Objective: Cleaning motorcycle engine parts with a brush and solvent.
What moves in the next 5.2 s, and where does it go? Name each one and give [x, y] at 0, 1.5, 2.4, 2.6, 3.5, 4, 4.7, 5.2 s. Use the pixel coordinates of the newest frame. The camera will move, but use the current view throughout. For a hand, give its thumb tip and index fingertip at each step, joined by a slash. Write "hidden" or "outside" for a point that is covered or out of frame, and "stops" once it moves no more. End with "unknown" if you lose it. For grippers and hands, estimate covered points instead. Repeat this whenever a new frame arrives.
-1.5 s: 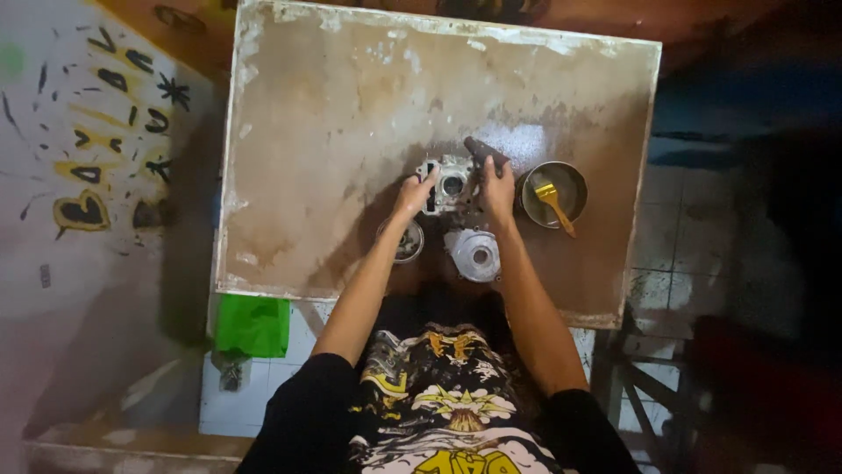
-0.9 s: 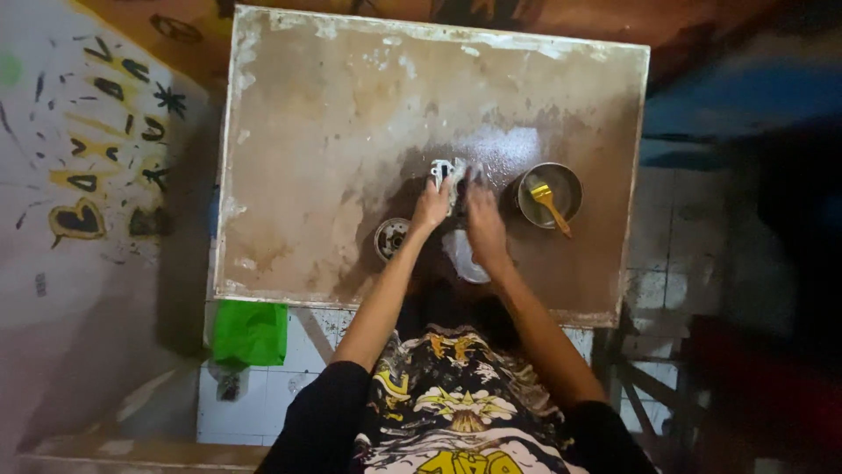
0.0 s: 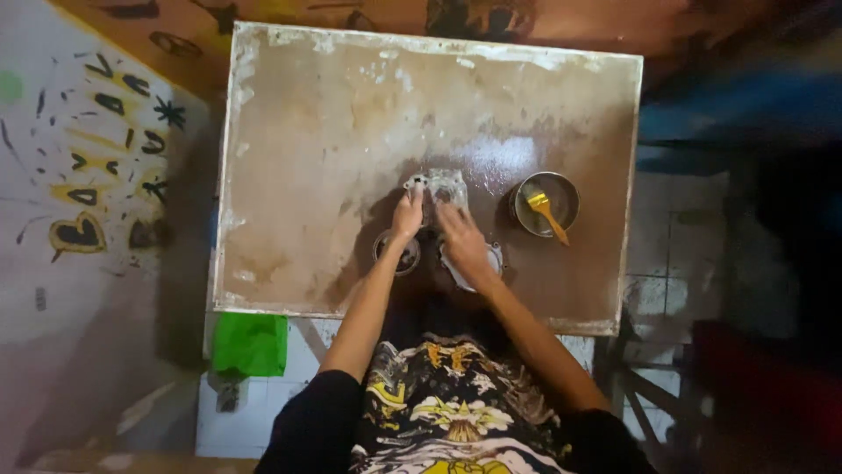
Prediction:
dark folded sandpaper: [445, 207] [433, 203] hidden hidden hidden hidden [474, 194] [478, 171]
right hand: [452, 236]/[436, 209] [440, 230]/[434, 202] [442, 221]/[435, 192] [436, 224]/[432, 197] [448, 228]/[437, 204] [466, 253]/[468, 219] [492, 191]/[496, 192] [480, 193]/[490, 200]

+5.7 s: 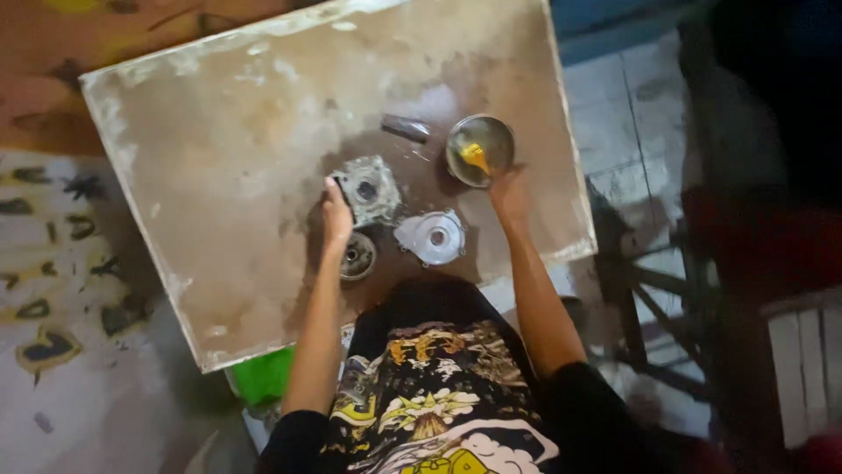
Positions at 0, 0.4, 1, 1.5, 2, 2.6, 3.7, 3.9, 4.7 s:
metal cylinder head: [366, 192] [362, 195] [351, 195] [382, 188] [380, 190] [372, 183] [365, 181] [366, 180] [359, 179]
yellow paintbrush with red tip: [480, 162] [486, 149] [476, 150] [415, 187] [387, 186] [377, 194] [384, 171] [376, 206] [398, 173]
left hand: [328, 181]/[341, 194] [326, 185]/[338, 198] [312, 189]/[327, 202] [346, 179]/[358, 189] [341, 183]/[351, 185] [332, 178]/[341, 178] [324, 179]/[337, 181] [328, 176]/[339, 182] [333, 189]/[343, 189]
right hand: [493, 171]/[512, 171] [493, 144]/[494, 148] [513, 149]/[506, 158] [448, 175]/[448, 182] [400, 185]/[403, 185] [389, 196]/[390, 189] [396, 167]/[396, 167] [394, 206]/[392, 203] [409, 176]/[410, 172]

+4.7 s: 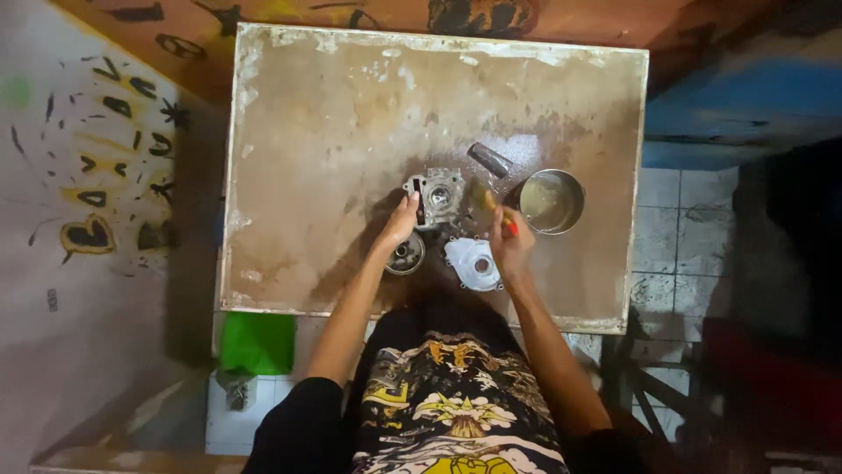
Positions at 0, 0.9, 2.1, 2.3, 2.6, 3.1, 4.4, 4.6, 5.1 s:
metal cylinder head: [438, 198] [439, 195] [442, 192] [439, 193] [440, 194] [440, 191] [451, 189] [449, 194] [458, 190]
yellow paintbrush with red tip: [492, 205] [469, 223] [448, 223] [486, 188] [480, 196] [435, 223] [450, 186] [454, 183] [456, 223]
left hand: [415, 194]/[418, 200] [417, 189]/[407, 187] [417, 189]/[415, 186] [416, 191]/[416, 189] [418, 191]/[407, 193] [415, 191]/[412, 189] [431, 195]/[430, 190] [427, 191]/[420, 184] [433, 190]/[435, 179]
right hand: [496, 212]/[498, 210] [479, 225]/[479, 230] [457, 231]/[464, 235] [489, 193]/[489, 198] [484, 202]/[480, 205] [445, 238]/[450, 230] [451, 194]/[455, 190] [460, 181]/[461, 189] [461, 230]/[468, 231]

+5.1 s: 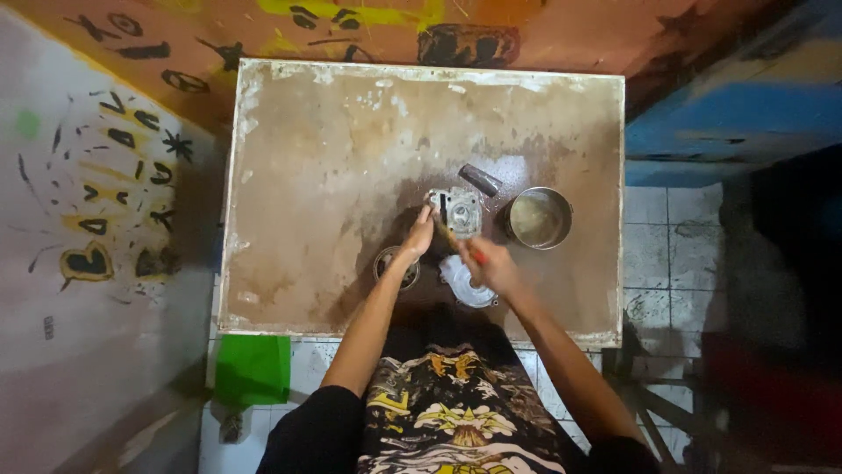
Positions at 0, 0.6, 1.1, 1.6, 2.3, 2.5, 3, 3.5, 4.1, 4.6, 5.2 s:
metal cylinder head: [457, 213] [442, 214] stops
yellow paintbrush with red tip: [457, 242] [466, 223] [469, 241] [476, 218] [471, 232] [466, 240] [466, 230] [468, 224] [440, 246] [476, 212] [467, 214]
left hand: [432, 214]/[434, 204] [417, 208]/[419, 206] [405, 208]/[409, 207] [411, 210]/[410, 206] stops
right hand: [461, 249]/[468, 250] [470, 227]/[471, 231] [472, 247]/[479, 257] [485, 219]/[485, 226] [477, 234]/[477, 238] [481, 232]/[481, 244] [468, 236]/[467, 226] [473, 234]/[472, 220] [444, 252]/[446, 241] [474, 217]/[471, 210] [467, 222]/[469, 210]

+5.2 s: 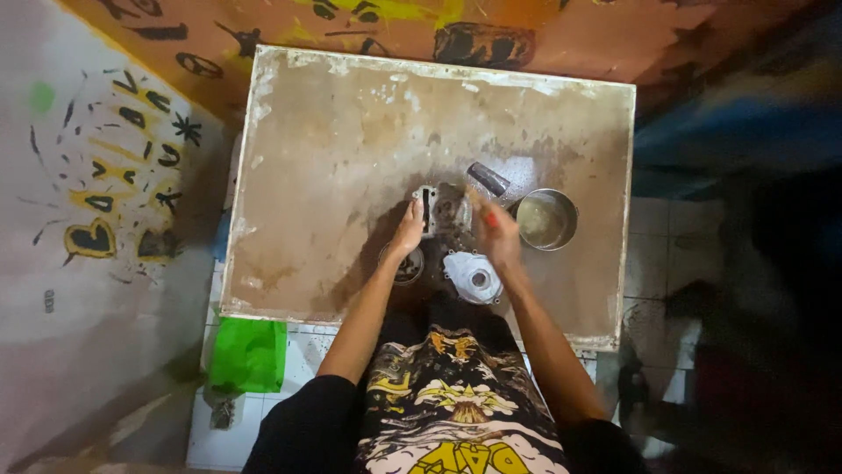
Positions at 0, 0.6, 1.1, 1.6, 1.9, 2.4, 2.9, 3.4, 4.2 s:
metal cylinder head: [445, 211] [445, 211] [445, 213] [447, 209] [451, 200] [448, 205] [458, 204] [454, 208] [453, 194]
yellow paintbrush with red tip: [478, 204] [451, 220] [468, 202] [449, 234] [450, 230] [492, 216] [468, 224] [503, 209] [481, 211]
left hand: [420, 200]/[412, 199] [422, 206]/[420, 200] [415, 200]/[417, 195] [417, 199]/[422, 193] [423, 197]/[424, 193] [426, 198]/[417, 195] [445, 198]/[437, 189] [439, 201]/[429, 188] [432, 184]/[439, 194]
right hand: [477, 212]/[480, 200] [455, 224]/[456, 218] [472, 208]/[469, 197] [459, 240]/[454, 231] [455, 242]/[455, 232] [499, 215]/[494, 212] [469, 234]/[468, 222] [487, 202]/[498, 204] [457, 220]/[469, 203]

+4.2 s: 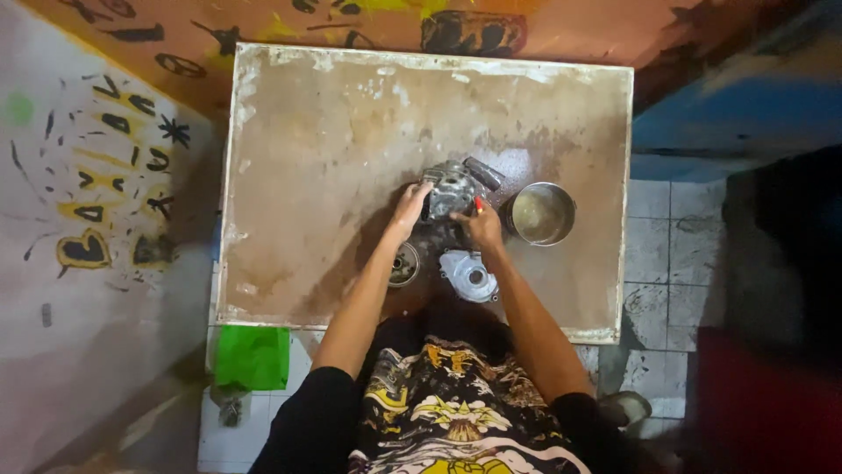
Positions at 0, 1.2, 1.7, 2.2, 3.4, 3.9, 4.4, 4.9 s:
metal cylinder head: [450, 190] [441, 202] [441, 203] [439, 198] [438, 204] stops
yellow paintbrush with red tip: [479, 207] [475, 229] [474, 221] [478, 240] [470, 205] [491, 196] [461, 214] [459, 208]
left hand: [428, 180]/[436, 190] [438, 218]/[413, 195] [443, 229]/[423, 200] [440, 230]/[431, 190] [431, 211]/[421, 198] [434, 219]/[418, 196] [432, 217]/[417, 197] [423, 223]/[417, 198]
right hand: [454, 216]/[467, 199] [463, 227]/[462, 211] [446, 226]/[464, 198] [458, 221]/[460, 219] [467, 200]/[471, 197] [492, 197]/[491, 195] [459, 219]/[462, 212] [461, 218]/[457, 204]

